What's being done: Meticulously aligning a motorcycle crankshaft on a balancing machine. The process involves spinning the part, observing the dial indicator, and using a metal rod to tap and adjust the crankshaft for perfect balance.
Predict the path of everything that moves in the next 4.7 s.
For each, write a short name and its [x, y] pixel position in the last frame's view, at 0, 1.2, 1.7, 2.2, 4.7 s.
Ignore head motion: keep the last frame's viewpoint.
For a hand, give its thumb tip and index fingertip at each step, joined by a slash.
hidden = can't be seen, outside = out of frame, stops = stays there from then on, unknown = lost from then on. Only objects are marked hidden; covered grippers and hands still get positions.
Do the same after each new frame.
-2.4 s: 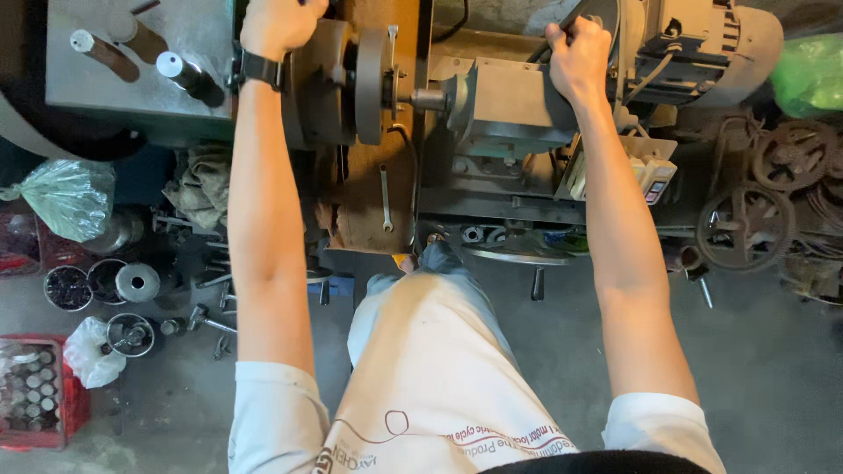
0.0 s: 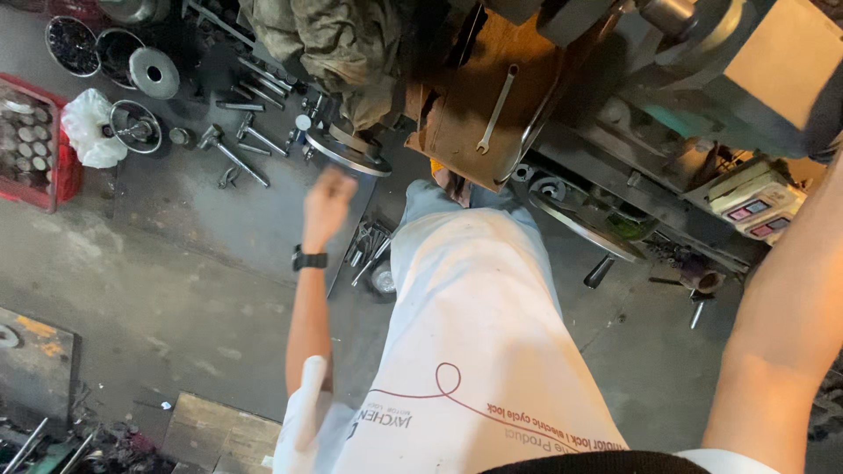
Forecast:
round steel chuck with mounted crankshaft assembly: [553, 13] [553, 13] [553, 13] outside hidden
dark metal rod: hidden hidden [825, 26] outside outside
small metal handwheel with black handle: [348, 153] [354, 159] [414, 222] hidden hidden
left hand: [340, 186]/[345, 183] [335, 143]/[329, 147] outside outside unknown

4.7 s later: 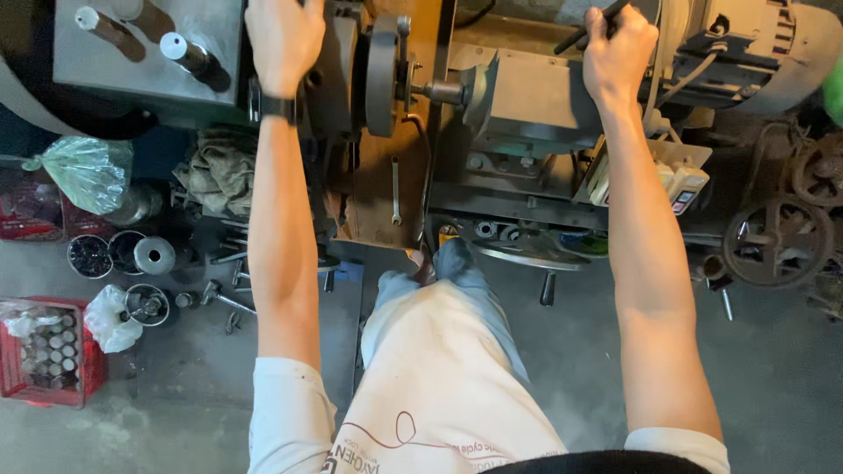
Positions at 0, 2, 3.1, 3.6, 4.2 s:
dark metal rod: [590, 26] [598, 22] [599, 21] [607, 14] [599, 17]
right hand: [597, 4]/[599, 26] outside/[604, 24] [590, 11]/[604, 48] [594, 4]/[602, 42] [587, 13]/[589, 34]

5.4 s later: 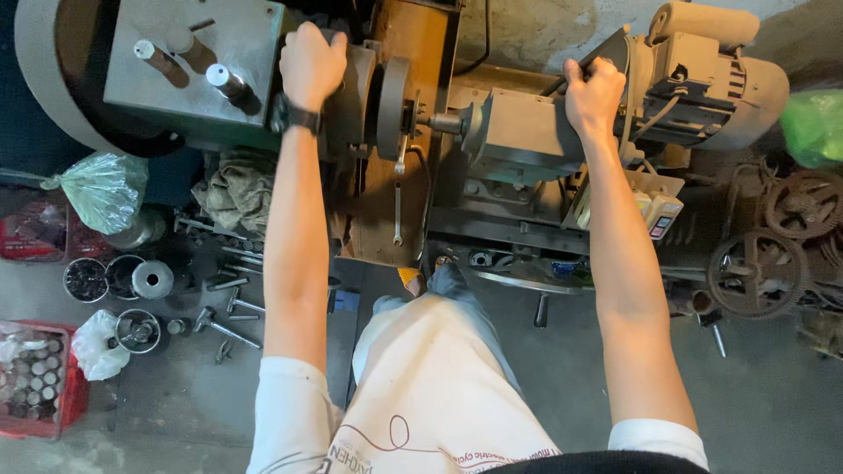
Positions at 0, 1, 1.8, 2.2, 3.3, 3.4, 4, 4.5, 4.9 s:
dark metal rod: [584, 63] [574, 45] [483, 11] [577, 61] stops
left hand: [350, 28]/[320, 37] [347, 32]/[319, 38] [344, 38]/[313, 36] [334, 178]/[310, 156] [327, 185]/[303, 167] [318, 118]/[293, 100] [330, 151]/[301, 131] [346, 33]/[324, 45] [326, 109]/[296, 80]
right hand: [567, 58]/[576, 85] [581, 42]/[557, 49] [490, 1]/[477, 5] [571, 58]/[561, 62] [574, 54]/[566, 64] [575, 54]/[567, 66] [578, 53]/[572, 73] [579, 47]/[576, 65] [578, 50]/[574, 64]

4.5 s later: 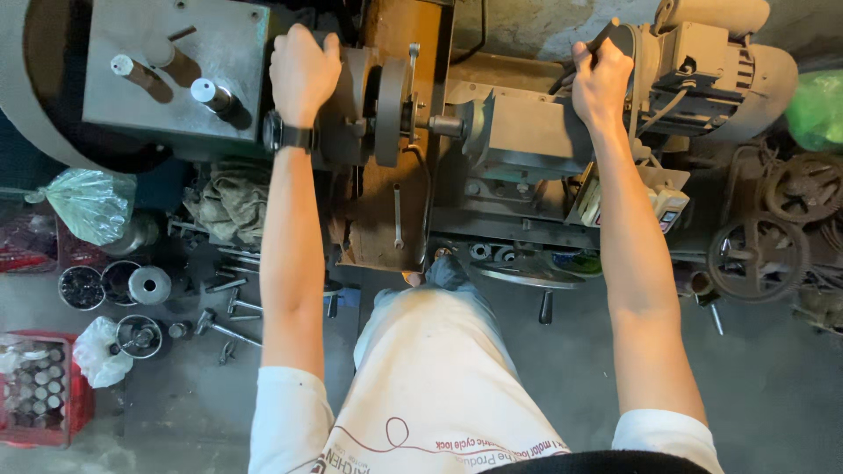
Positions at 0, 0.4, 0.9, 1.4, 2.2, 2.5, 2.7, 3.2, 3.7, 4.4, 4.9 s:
left hand: [336, 33]/[313, 46] [320, 118]/[286, 89] [335, 48]/[306, 23] [330, 169]/[297, 152] [293, 285]/[260, 293] [293, 286]/[260, 294] [294, 281]/[253, 292] [335, 27]/[316, 44] [326, 187]/[302, 163] [322, 146]/[289, 124] [298, 284]/[265, 295]

